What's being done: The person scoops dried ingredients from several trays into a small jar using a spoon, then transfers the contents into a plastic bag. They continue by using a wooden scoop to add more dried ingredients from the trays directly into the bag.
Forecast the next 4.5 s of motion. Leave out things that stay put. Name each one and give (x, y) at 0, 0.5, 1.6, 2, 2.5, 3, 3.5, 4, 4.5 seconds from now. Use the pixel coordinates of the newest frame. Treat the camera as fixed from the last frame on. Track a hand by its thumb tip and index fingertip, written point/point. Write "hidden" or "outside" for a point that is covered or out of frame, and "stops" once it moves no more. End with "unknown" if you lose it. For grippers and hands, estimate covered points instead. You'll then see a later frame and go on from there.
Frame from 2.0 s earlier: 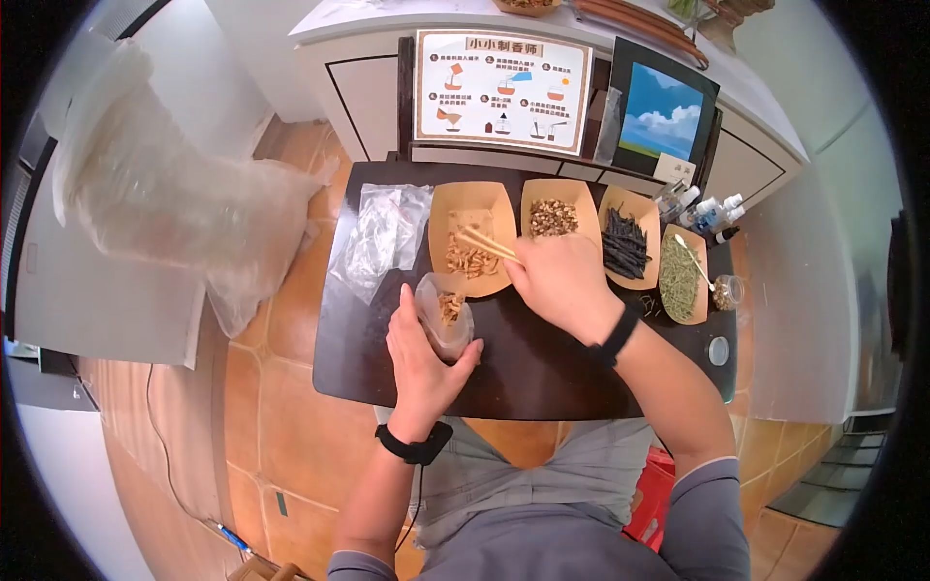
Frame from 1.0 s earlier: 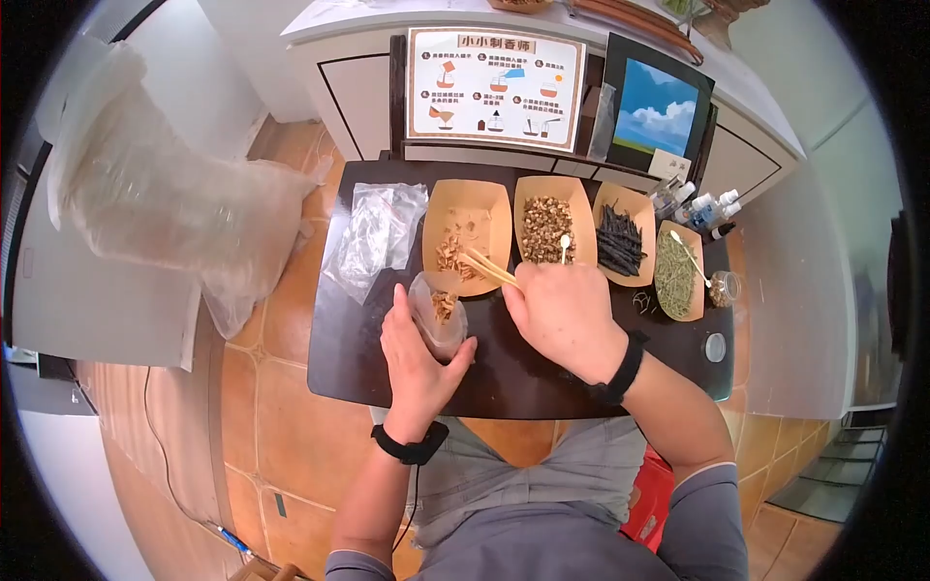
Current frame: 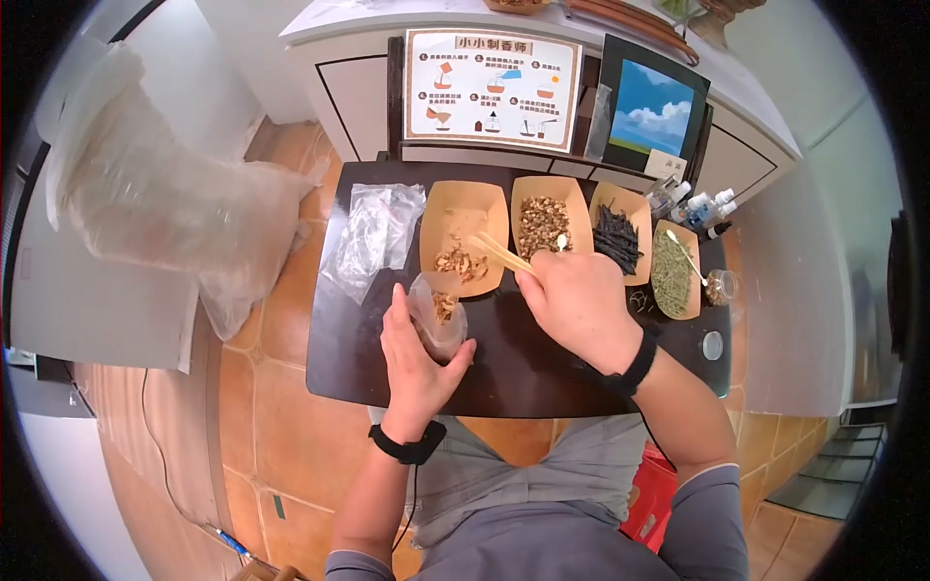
wooden tongs: (525, 267) (514, 283) (507, 279) (521, 293) (530, 268) (512, 282) (499, 284) (501, 270) (516, 323)
clear plastic bag with dried chips: (439, 317) (448, 320) (456, 322) (453, 322) (451, 326) stops
left hand: (464, 347)/(395, 286) (469, 354)/(406, 284) (472, 358)/(417, 285) (471, 357)/(413, 286) (468, 358)/(426, 294) (472, 361)/(436, 295) (473, 360)/(435, 293) stops
right hand: (519, 277)/(542, 286) (513, 289)/(537, 305) (511, 283)/(527, 292) (537, 305)/(556, 314) (535, 276)/(556, 286) (517, 286)/(545, 298) (500, 290)/(524, 297) (513, 277)/(527, 287) (531, 335)/(550, 337)

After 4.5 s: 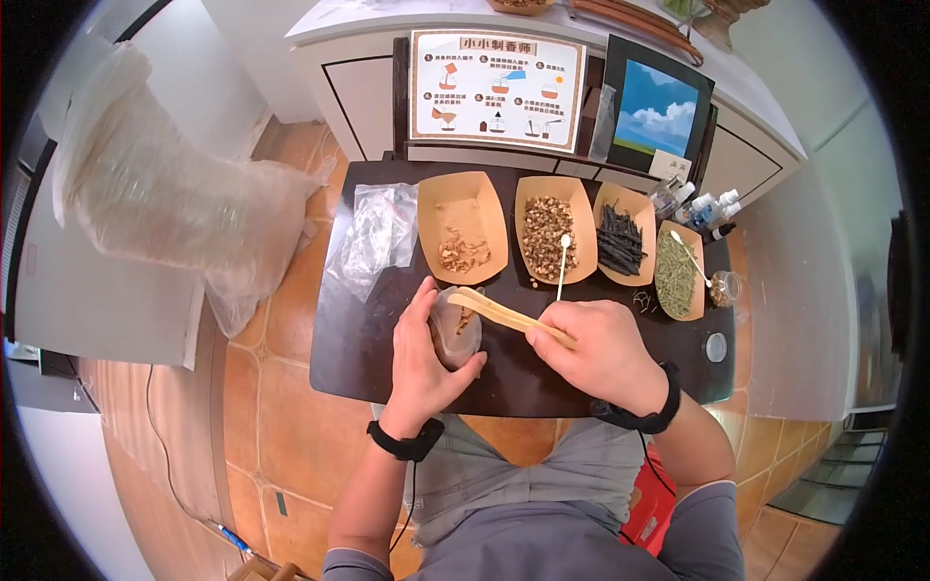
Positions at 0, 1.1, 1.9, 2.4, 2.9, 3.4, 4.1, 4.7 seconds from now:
wooden tongs: (517, 321) (517, 239) (494, 267) (504, 264) (527, 316) (528, 322) (531, 269) (502, 271)
right hand: (532, 333)/(552, 336) (524, 243)/(542, 259) (501, 271)/(522, 280) (512, 270)/(530, 280) (544, 325)/(557, 327) (544, 334)/(558, 337) (537, 272)/(560, 291) (512, 271)/(538, 291)

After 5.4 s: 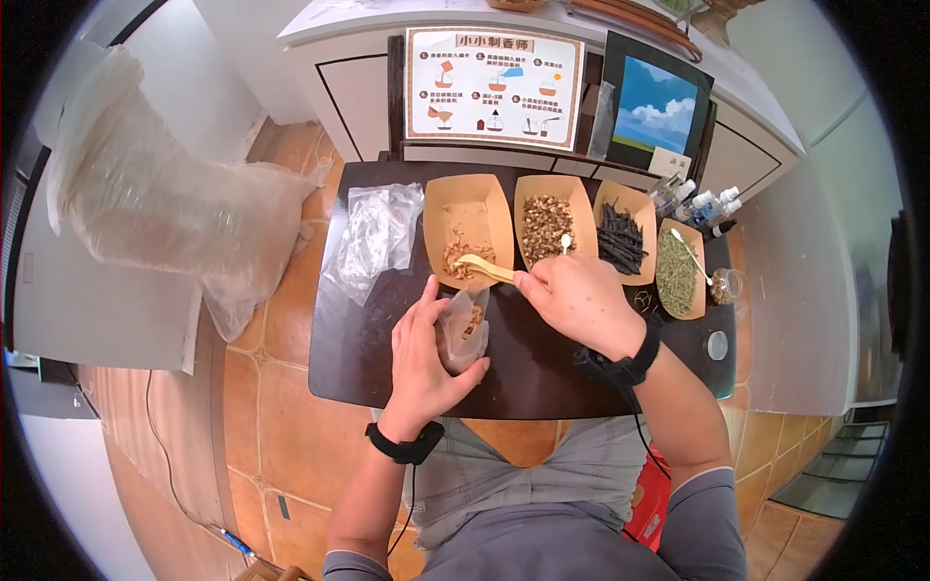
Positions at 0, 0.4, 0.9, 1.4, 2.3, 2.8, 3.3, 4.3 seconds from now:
wooden tongs: (510, 276) (499, 281) (497, 281) (520, 269) (524, 336) (546, 347) (553, 357) (532, 354)
clear plastic bag with dried chips: (464, 330) (463, 331) (463, 330) (459, 328) (454, 327) (442, 325) (469, 339) (458, 364)
left hand: (478, 364)/(446, 302) (478, 364)/(446, 302) (477, 364)/(448, 302) (475, 362)/(439, 299) (473, 358)/(428, 300) (468, 352)/(412, 298) (488, 371)/(432, 306) (473, 384)/(448, 340)
right hand: (520, 279)/(544, 297) (507, 283)/(528, 294) (506, 286)/(524, 293) (534, 279)/(546, 288) (530, 350)/(559, 354) (565, 364)/(573, 366) (561, 366)/(565, 371) (547, 365)/(546, 367)

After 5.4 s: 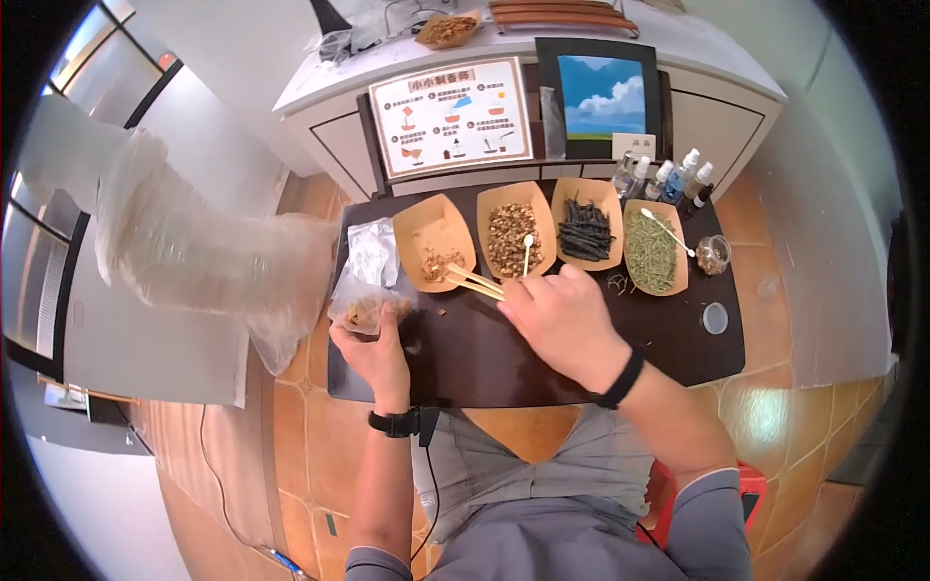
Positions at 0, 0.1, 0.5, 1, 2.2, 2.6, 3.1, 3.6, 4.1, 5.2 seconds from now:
wooden tongs: (496, 290) (508, 296) (495, 285) (490, 281) (485, 289) (516, 314) (522, 329) (534, 348) (540, 341) (486, 249)
clear plastic bag with dried chips: (369, 306) (369, 309) (381, 313) (394, 311) (405, 296) (412, 304) (380, 292) (381, 250) (410, 246) (418, 236)
left hand: (384, 305)/(356, 309) (385, 307)/(357, 312) (398, 313)/(365, 315) (407, 324)/(374, 306) (402, 323)/(388, 289) (404, 326)/(399, 291) (369, 308)/(372, 271) (361, 270)/(388, 224) (382, 257)/(396, 214) (409, 272)/(389, 229)
right hand: (507, 306)/(522, 301) (523, 307)/(531, 303) (514, 293)/(514, 288) (505, 296)/(511, 296) (495, 307)/(499, 309) (528, 331)/(543, 334) (533, 344)/(543, 342) (548, 364)/(552, 359) (557, 360)/(561, 354) (497, 266)/(512, 272)

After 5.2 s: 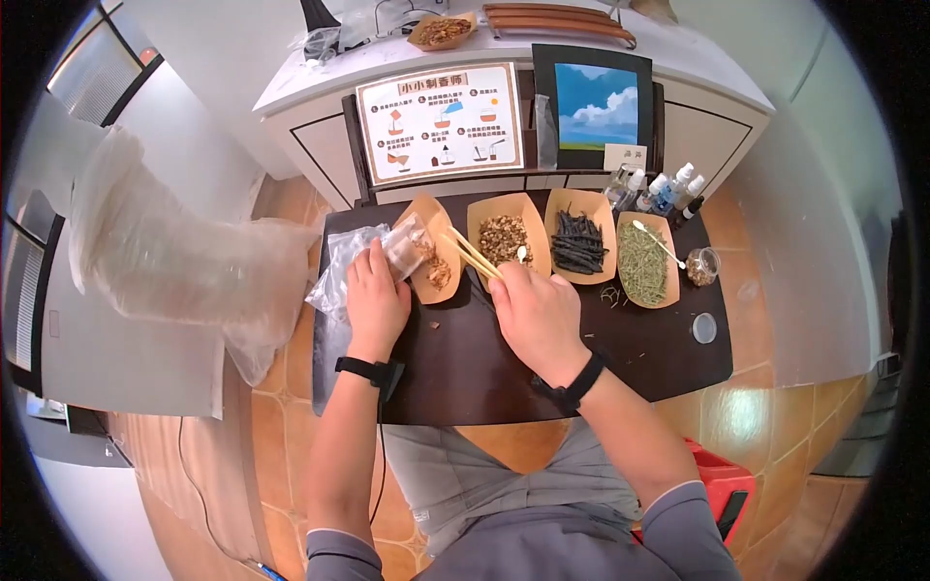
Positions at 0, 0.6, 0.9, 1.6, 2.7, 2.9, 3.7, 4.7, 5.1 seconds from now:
wooden tongs: (484, 264) (462, 250) (452, 261) (396, 230) (556, 299) (564, 322) (561, 346) stops
clear plastic bag with dried chips: (405, 247) (376, 249) (366, 251) (395, 282) (427, 230) (419, 231) (413, 254) stops
left hand: (396, 285)/(375, 240) (367, 281)/(353, 250) (362, 281)/(349, 251) (407, 309)/(383, 272) (430, 235)/(403, 223) (416, 239)/(383, 227) (392, 254)/(386, 256) (357, 317)/(315, 270) (337, 308)/(327, 291)
right hand: (495, 282)/(510, 288) (476, 267)/(488, 270) (471, 274)/(480, 280) (403, 251)/(422, 263) (560, 328)/(565, 332) (568, 351)/(574, 355) (566, 369)/(572, 373) (559, 366)/(565, 371) (559, 365)/(565, 369)

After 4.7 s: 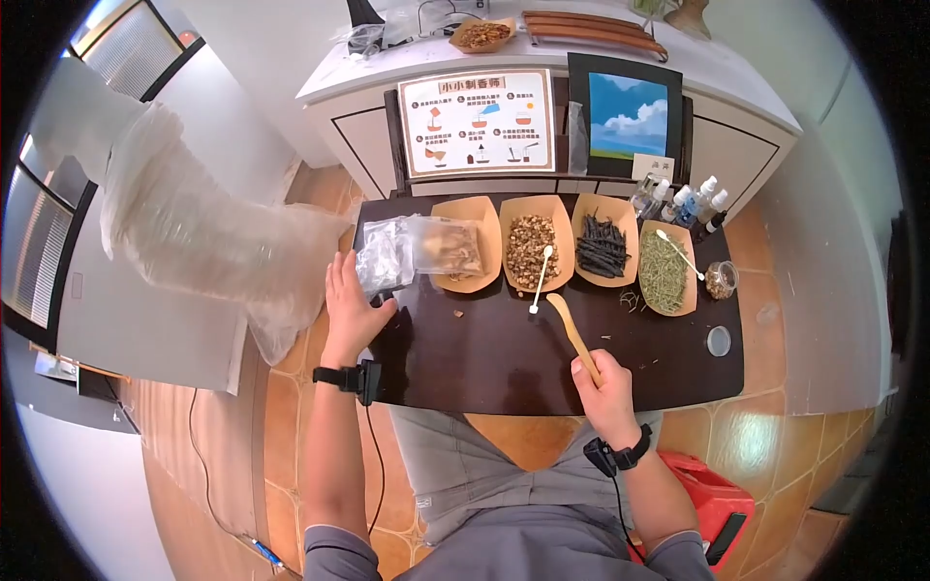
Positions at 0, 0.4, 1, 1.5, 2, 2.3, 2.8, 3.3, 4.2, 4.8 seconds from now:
empty clear plastic bag: (384, 256) (384, 256) (381, 232) (381, 322) (393, 337) (393, 337) (393, 337) (404, 358) (521, 356) (548, 376)
left hand: (384, 301)/(348, 252) (365, 290)/(357, 274) (377, 221)/(385, 224) (368, 321)/(381, 317) (383, 259)/(373, 266) (399, 260)/(368, 236) (379, 337)/(351, 292) (421, 374)/(386, 345) (518, 367)/(497, 359) (535, 361)/(520, 354)

